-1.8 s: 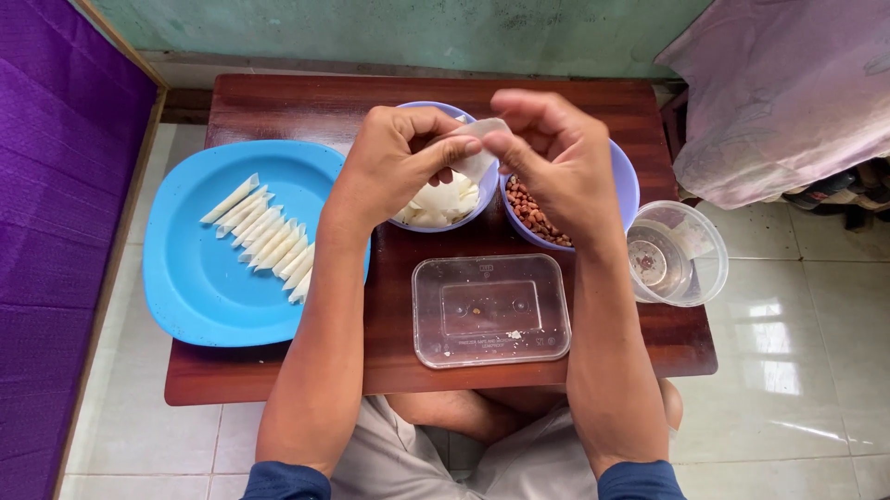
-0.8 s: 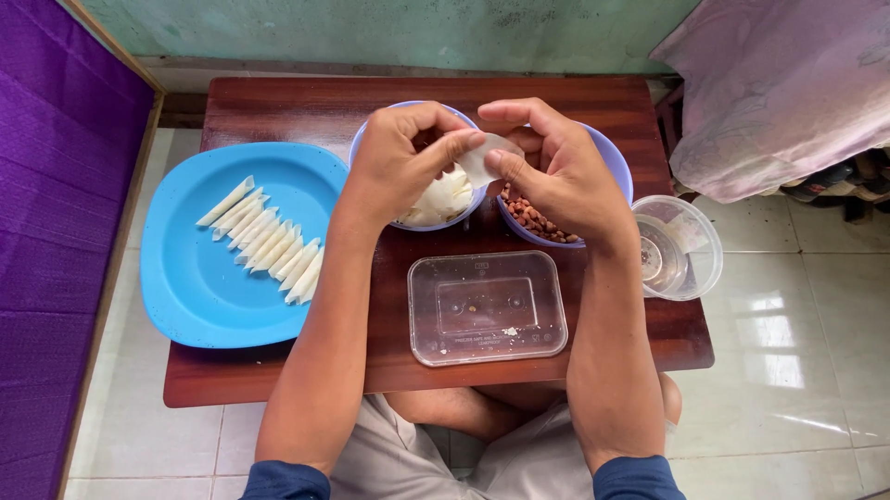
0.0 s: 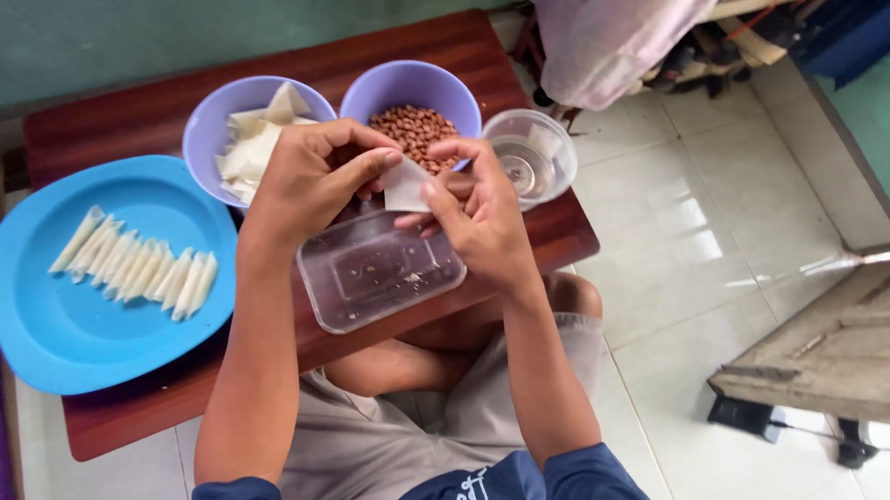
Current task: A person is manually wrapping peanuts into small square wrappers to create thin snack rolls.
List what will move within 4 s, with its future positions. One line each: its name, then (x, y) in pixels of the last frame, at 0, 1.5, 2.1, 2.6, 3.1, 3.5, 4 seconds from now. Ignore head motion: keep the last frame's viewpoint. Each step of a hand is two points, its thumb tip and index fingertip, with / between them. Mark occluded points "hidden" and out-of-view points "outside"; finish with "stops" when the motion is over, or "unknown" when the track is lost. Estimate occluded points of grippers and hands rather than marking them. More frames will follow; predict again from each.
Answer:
thin white wrapper (snack roll): (407, 186) (379, 248) stops
left hand: (395, 159)/(395, 152) (357, 232)/(361, 224) (358, 122)/(364, 107) (353, 125)/(363, 112) stops
right hand: (432, 187)/(437, 150) (396, 231)/(389, 222) (403, 144)/(400, 128) (424, 109)/(410, 103) (417, 112)/(410, 110) (395, 164)/(392, 146) (411, 123)/(397, 114)

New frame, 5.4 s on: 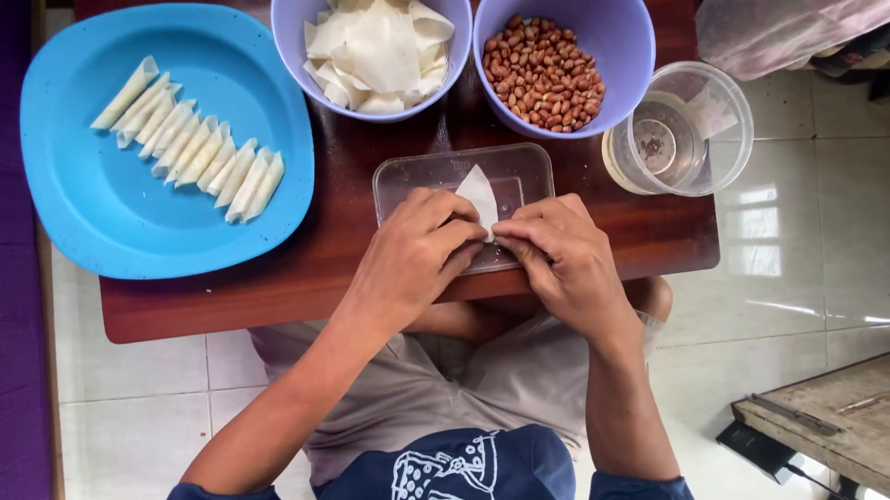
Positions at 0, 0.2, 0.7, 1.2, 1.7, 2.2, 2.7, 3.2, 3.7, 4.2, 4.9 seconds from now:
thin white wrapper (snack roll): (477, 201) (478, 198) (475, 193) (472, 188) (470, 194) (467, 194) (465, 194) (466, 191) (465, 192) (459, 192) (454, 189)
left hand: (479, 245)/(476, 239) (477, 241)/(475, 239) (477, 238)/(478, 235) (474, 228)/(473, 225) (473, 231)/(471, 230) (471, 232)/(467, 226) (465, 229)/(468, 226) (467, 227)/(466, 224) (465, 225)/(463, 224) (463, 221)/(456, 222) (459, 217)/(451, 216)
right hand: (502, 232)/(496, 224) (496, 231)/(493, 227) (491, 228)/(484, 224) (486, 227)/(479, 222) (481, 228)/(486, 223) (482, 229)/(478, 226) (479, 227)/(475, 224) (480, 227)/(477, 222) (479, 220)/(479, 218) (478, 222)/(481, 215) (471, 214)/(470, 208)

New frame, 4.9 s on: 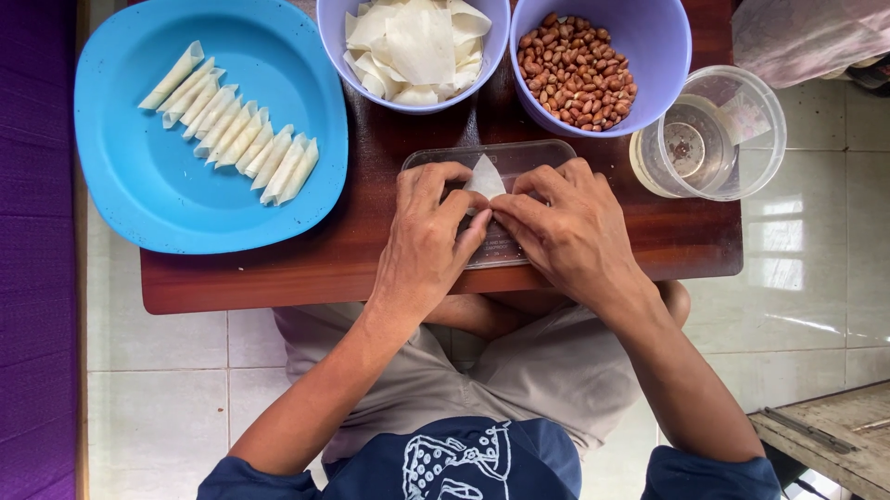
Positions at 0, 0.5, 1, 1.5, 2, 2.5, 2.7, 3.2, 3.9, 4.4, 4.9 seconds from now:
thin white wrapper (snack roll): (484, 182) (484, 179) (484, 176) (486, 182) (490, 185) (493, 182) (494, 184) (498, 187) (518, 226) (508, 228) (509, 243)
left hand: (488, 210)/(480, 209) (482, 207)/(478, 204) (481, 200)/(476, 201) (480, 202)/(475, 195) (480, 204)/(475, 203) (482, 200)/(478, 194) (479, 199)/(475, 200) (488, 197)/(483, 191) (511, 249)/(505, 239) (510, 252)/(499, 246) (504, 258)/(516, 237)
right hand: (500, 207)/(499, 202) (493, 195)/(497, 193) (490, 196)/(490, 196) (490, 199)/(493, 196) (492, 197)/(498, 201) (492, 195)/(494, 192) (494, 195)/(497, 193) (502, 195)/(507, 195) (521, 230)/(508, 246) (519, 239)/(510, 237) (511, 240)/(510, 258)

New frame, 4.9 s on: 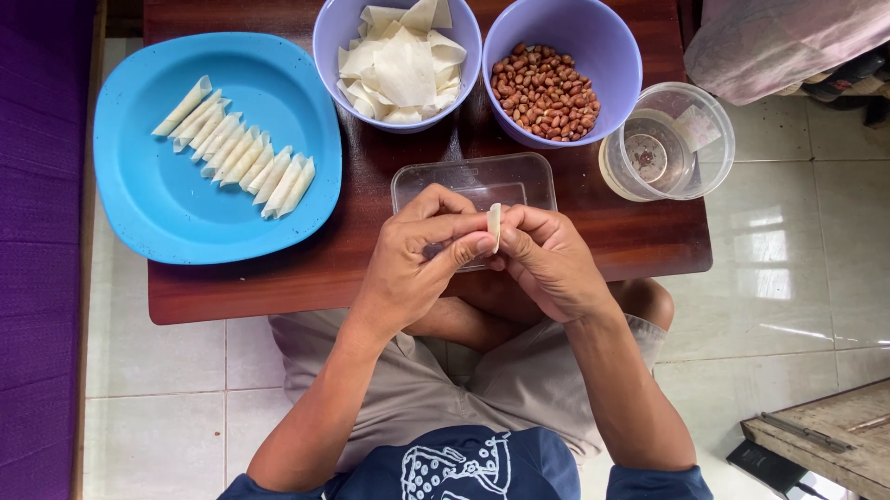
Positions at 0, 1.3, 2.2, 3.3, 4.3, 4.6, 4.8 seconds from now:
thin white wrapper (snack roll): (494, 228) (476, 225) (476, 227) (482, 235) (486, 271) (480, 261) (490, 249)
left hand: (490, 238)/(500, 219) (491, 243)/(480, 236) (492, 249)/(479, 240) (498, 253)/(487, 246) (506, 294)/(505, 269) (497, 273)/(496, 259) (490, 263)/(489, 234)
right hand: (496, 227)/(496, 245) (507, 232)/(488, 234) (488, 251)/(487, 240) (496, 244)/(498, 238) (493, 279)/(492, 282) (497, 267)/(489, 266) (504, 257)/(498, 254)

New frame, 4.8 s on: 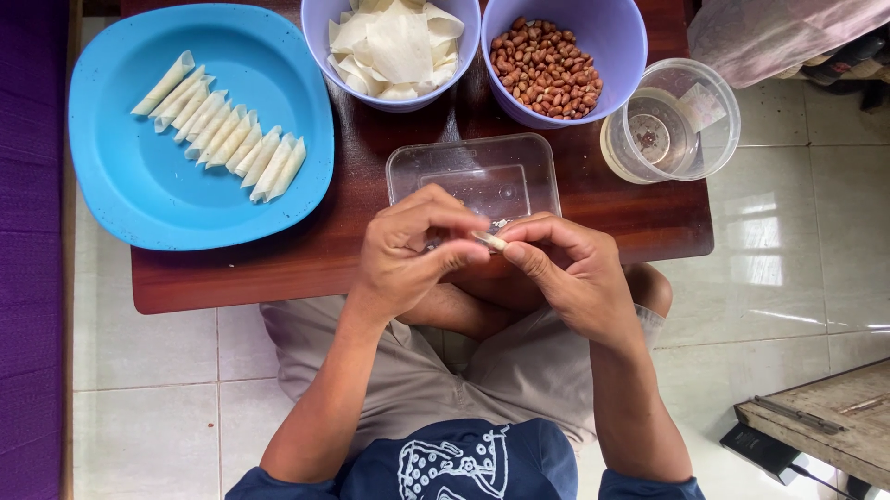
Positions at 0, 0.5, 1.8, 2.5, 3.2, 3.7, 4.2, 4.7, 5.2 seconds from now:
thin white wrapper (snack roll): (489, 240) (486, 237) (343, 237) (119, 77) hidden hidden (135, 64) stops
left hand: (491, 255)/(489, 226) (499, 253)/(501, 209) (332, 243)/(333, 233) (86, 74)/(87, 77) (142, 71)/(134, 79) (117, 66)/(114, 69) outside outside outside
right hand: (504, 248)/(498, 245) (503, 243)/(501, 236) (344, 242)/(341, 232) (143, 50)/(140, 48) (160, 49)/(161, 53) (147, 38)/(137, 41) (407, 86)/outside outside outside

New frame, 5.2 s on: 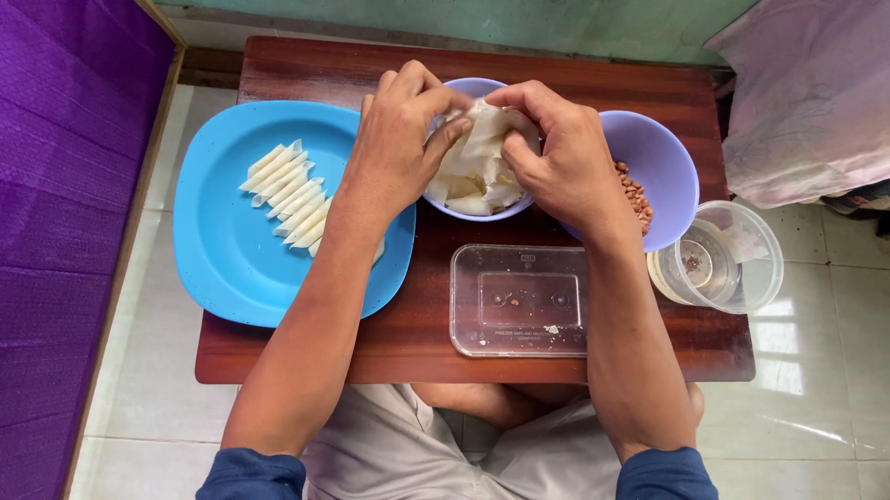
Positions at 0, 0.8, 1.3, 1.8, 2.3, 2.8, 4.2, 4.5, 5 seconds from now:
thin white wrapper: (485, 128) (445, 107) (434, 86) (508, 152) (497, 160) (481, 143) (509, 300) (509, 299) (526, 277)
left hand: (469, 123)/(468, 111) (441, 99)/(438, 50) (430, 78)/(427, 53) (528, 202)/(517, 107) (497, 159)/(498, 150) (465, 122)/(466, 113) (506, 344)/(501, 316) (501, 325)/(492, 303) (509, 285)/(505, 281)
right hand: (515, 141)/(493, 105) (486, 139)/(487, 104) (511, 112)/(507, 73) (527, 138)/(516, 83) (528, 138)/(518, 86) (517, 157)/(514, 128) (561, 303)/(544, 294) (541, 305)/(534, 296) (551, 309)/(543, 301)

